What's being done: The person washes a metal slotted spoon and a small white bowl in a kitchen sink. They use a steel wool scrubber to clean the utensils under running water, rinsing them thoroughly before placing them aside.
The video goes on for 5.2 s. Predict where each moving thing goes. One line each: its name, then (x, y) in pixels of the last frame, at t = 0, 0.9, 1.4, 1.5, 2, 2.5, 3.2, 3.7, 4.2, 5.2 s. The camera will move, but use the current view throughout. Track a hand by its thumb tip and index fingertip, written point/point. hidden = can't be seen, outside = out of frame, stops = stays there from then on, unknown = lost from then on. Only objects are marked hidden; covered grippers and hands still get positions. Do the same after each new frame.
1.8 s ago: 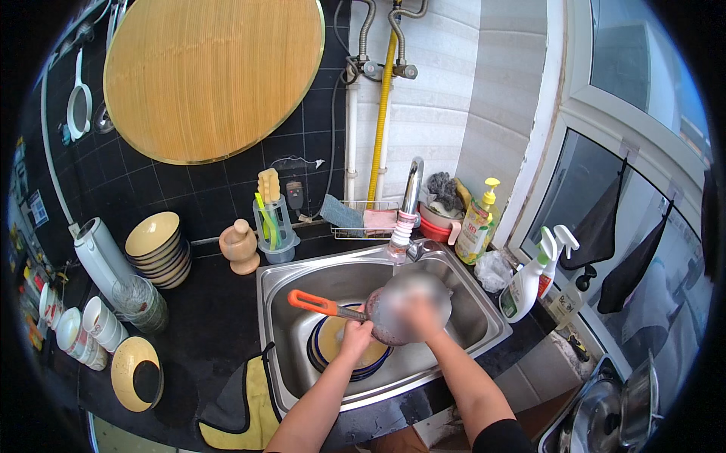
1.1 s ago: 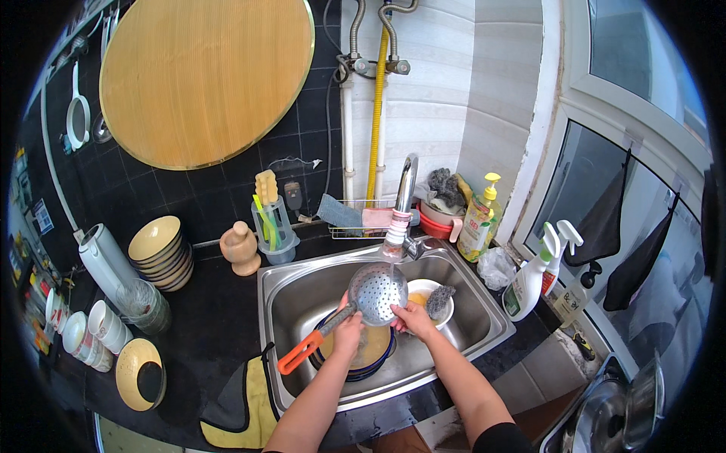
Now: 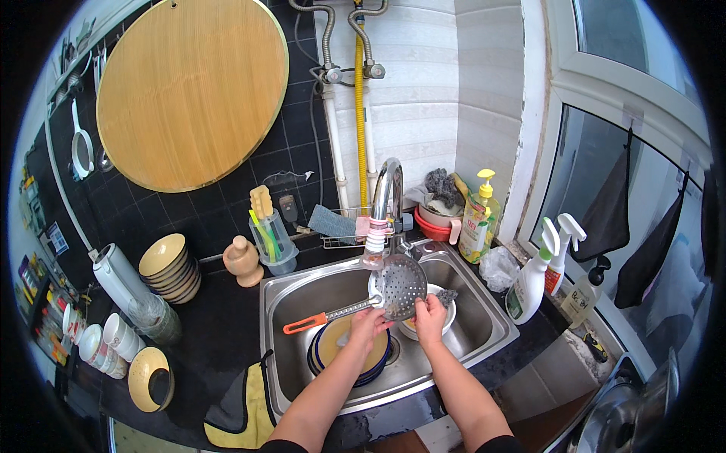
metal slotted spoon with orange handle: (386, 294) (441, 283) (472, 274) (476, 274) (487, 267) (431, 288) (437, 293) (427, 295) (390, 307) (367, 349)
left hand: (382, 308)/(384, 305) (384, 300)/(389, 302) (378, 296)/(380, 293) (376, 294)/(382, 292) (374, 281)/(394, 283) (354, 284)/(366, 284) (372, 288)/(377, 288) (370, 294)/(368, 289) (345, 297)/(350, 289) (340, 312)/(358, 312)
right hand: (417, 298)/(416, 305) (477, 288)/(472, 295) (509, 278)/(505, 283) (515, 275)/(510, 280) (526, 270)/(522, 277) (465, 298)/(463, 301) (467, 307)/(467, 304) (459, 315)/(459, 310) (416, 331)/(413, 328) (435, 307)/(437, 297)

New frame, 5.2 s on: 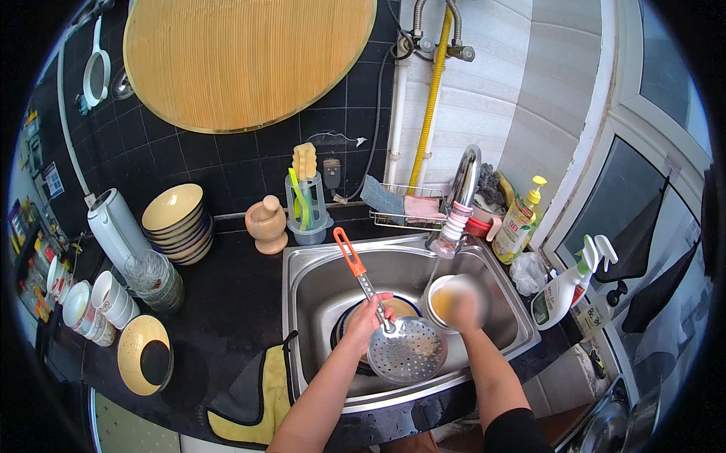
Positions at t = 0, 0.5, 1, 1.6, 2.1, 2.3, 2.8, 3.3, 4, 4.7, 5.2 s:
metal slotted spoon with orange handle: (396, 337) (397, 341) (401, 349) (397, 346) (399, 347) (397, 350) (396, 348) (398, 353) (400, 349) (395, 345) (394, 340)
steel wool scrubber: hidden (397, 281) (374, 289) (366, 295) (376, 289) (361, 292) (396, 266) (362, 294) (374, 284) (388, 296) (397, 294)
left hand: (373, 295)/(390, 297) (383, 303)/(386, 295) (391, 305)/(391, 297) (386, 306)/(386, 298) (388, 309)/(389, 301) (386, 305)/(387, 296) (391, 306)/(391, 301) (394, 310)/(395, 306) (392, 307)/(392, 300) (387, 306)/(388, 297) (382, 299)/(382, 290)
right hand: (451, 299)/(455, 289) (399, 288)/(398, 276) (390, 302)/(383, 293) (379, 298)/(371, 289) (388, 293)/(379, 283) (381, 303)/(371, 291) (401, 276)/(412, 253) (387, 292)/(378, 283) (379, 285)/(384, 275) (387, 291)/(389, 282) (401, 283)/(405, 273)

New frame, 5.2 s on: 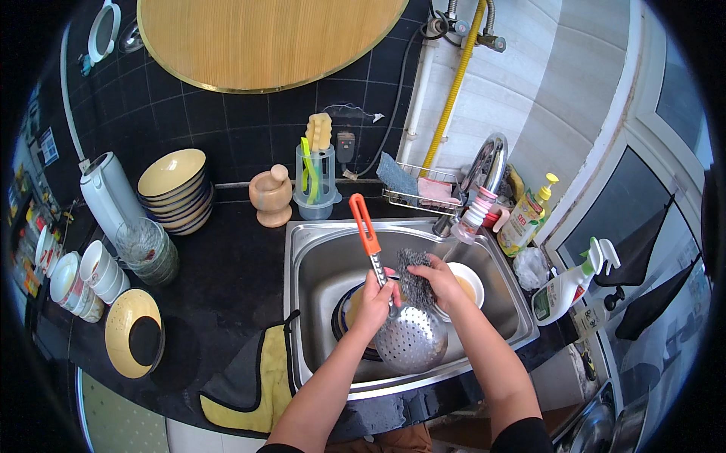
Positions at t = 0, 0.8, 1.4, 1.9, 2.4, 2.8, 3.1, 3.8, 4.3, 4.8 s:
metal slotted spoon with orange handle: (400, 325) (450, 311) (435, 270) (429, 267) (430, 274) (430, 273) (433, 272) (440, 281) stops
steel wool scrubber: (415, 277) (468, 277) (464, 252) (403, 306) (404, 312) (417, 301) (422, 297) (416, 310) (435, 292) (419, 300)
left hand: (392, 282)/(391, 273) (382, 279)/(401, 289) (406, 304)/(413, 312) (388, 285)/(402, 315) (390, 288)/(404, 322) (390, 288)/(391, 325) (395, 289)/(384, 326) (402, 294)/(398, 328) (406, 297)/(416, 318) (406, 300)/(409, 321)
right hand: (412, 267)/(414, 257) (469, 287)/(462, 274) (456, 268)/(459, 245) (407, 318)/(403, 304) (408, 322)/(401, 307) (421, 321)/(412, 299) (423, 323)/(410, 300) (417, 329)/(402, 313) (440, 300)/(431, 285) (424, 315)/(415, 301)

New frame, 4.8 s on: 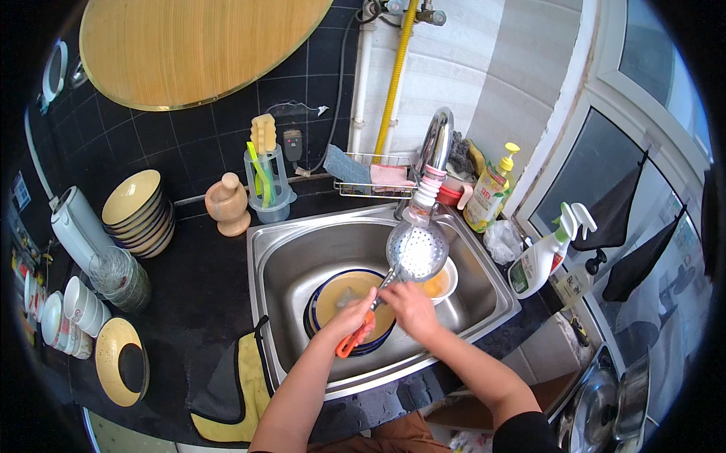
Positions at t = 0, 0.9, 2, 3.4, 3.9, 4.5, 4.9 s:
metal slotted spoon with orange handle: (406, 263) (411, 260) (411, 265) (390, 263) (386, 281) (393, 287) (393, 279)
steel wool scrubber: (388, 289) (387, 294) (397, 285) (427, 276) (436, 274) (444, 272) (444, 272)
left hand: (374, 291)/(382, 311) (372, 286)/(385, 314) (380, 298)/(388, 311) (364, 298)/(375, 301) (350, 301)/(371, 309) (352, 300)/(373, 315) (365, 300)/(368, 299)
right hand: (395, 304)/(383, 290) (393, 309)/(379, 300) (406, 296)/(396, 287) (432, 278)/(430, 270) (424, 270)/(426, 269) (423, 269)/(419, 262) (435, 273)/(435, 263)

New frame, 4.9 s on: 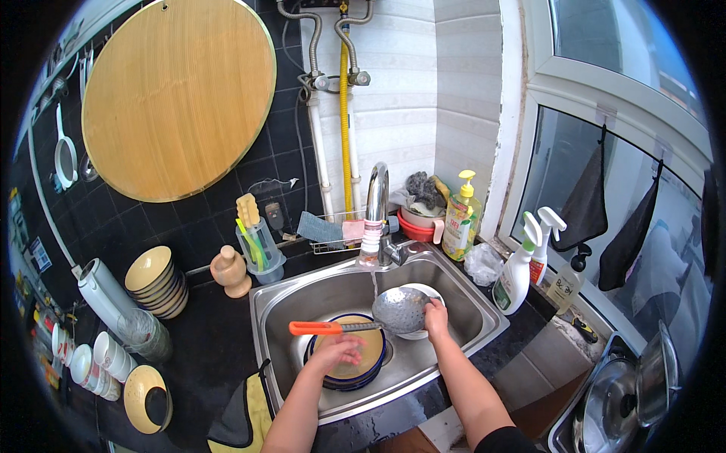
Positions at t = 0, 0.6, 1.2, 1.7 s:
metal slotted spoon with orange handle: (387, 318) (360, 324) (358, 322) (367, 335)
left hand: (356, 339)/(361, 338) (351, 324)/(346, 312) (350, 321)/(346, 311) (356, 334)/(358, 327)
right hand: (425, 306)/(425, 297) (394, 319)/(391, 320) (391, 311)/(392, 319) (381, 303)/(395, 310)

